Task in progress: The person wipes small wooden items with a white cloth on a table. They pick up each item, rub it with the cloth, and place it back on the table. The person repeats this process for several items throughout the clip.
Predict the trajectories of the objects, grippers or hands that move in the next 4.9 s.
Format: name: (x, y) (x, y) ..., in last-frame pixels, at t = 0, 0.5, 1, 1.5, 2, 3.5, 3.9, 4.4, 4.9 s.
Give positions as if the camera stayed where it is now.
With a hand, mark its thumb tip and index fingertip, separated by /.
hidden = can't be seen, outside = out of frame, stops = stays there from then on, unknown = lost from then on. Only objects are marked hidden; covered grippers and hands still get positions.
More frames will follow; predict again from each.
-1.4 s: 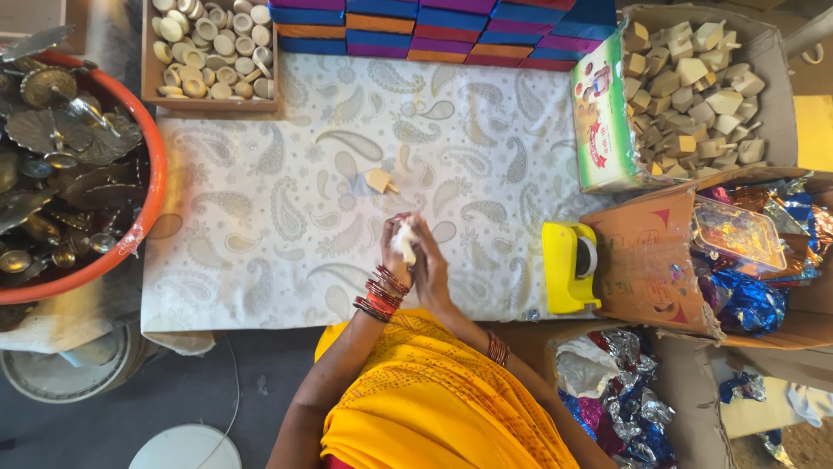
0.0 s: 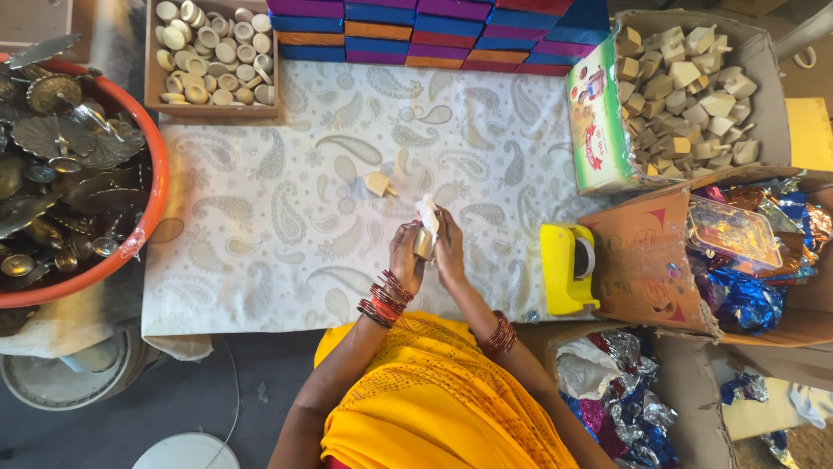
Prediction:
white cloth: (428, 214) (430, 214) (430, 209) (429, 213) (435, 218) (407, 246) (456, 261) (494, 286) (465, 276)
small wooden spinning top: (423, 244) (426, 244) (425, 246) (421, 244) (421, 241) hidden (438, 263) (493, 249) (493, 249)
left hand: (414, 225)/(418, 226) (416, 226)/(419, 227) (411, 229)/(419, 226) (411, 225)/(417, 222) (416, 226)/(417, 223) (423, 243)/(422, 232) (439, 244)/(442, 250) (436, 215)/(428, 199) (396, 199)/(378, 176)
right hand: (439, 216)/(429, 207) (439, 212)/(427, 209) (438, 213)/(426, 210) (437, 221)/(428, 214) (442, 227)/(433, 219) (419, 242)/(415, 220) (469, 241)/(459, 237) (513, 281)/(497, 274) (474, 270)/(468, 263)

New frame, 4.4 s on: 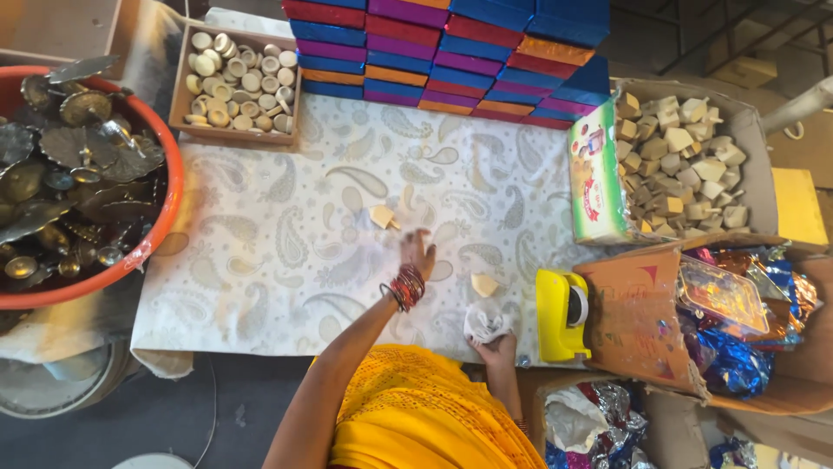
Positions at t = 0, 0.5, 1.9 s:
white cloth: (487, 322) (459, 310) (451, 243)
small wooden spinning top: (383, 216) (390, 215) (442, 266)
left hand: (434, 247)/(428, 232) (397, 229)/(381, 206) (434, 253)/(438, 260)
right hand: (506, 319)/(490, 310) (468, 305)/(463, 297) (456, 251)/(446, 247)

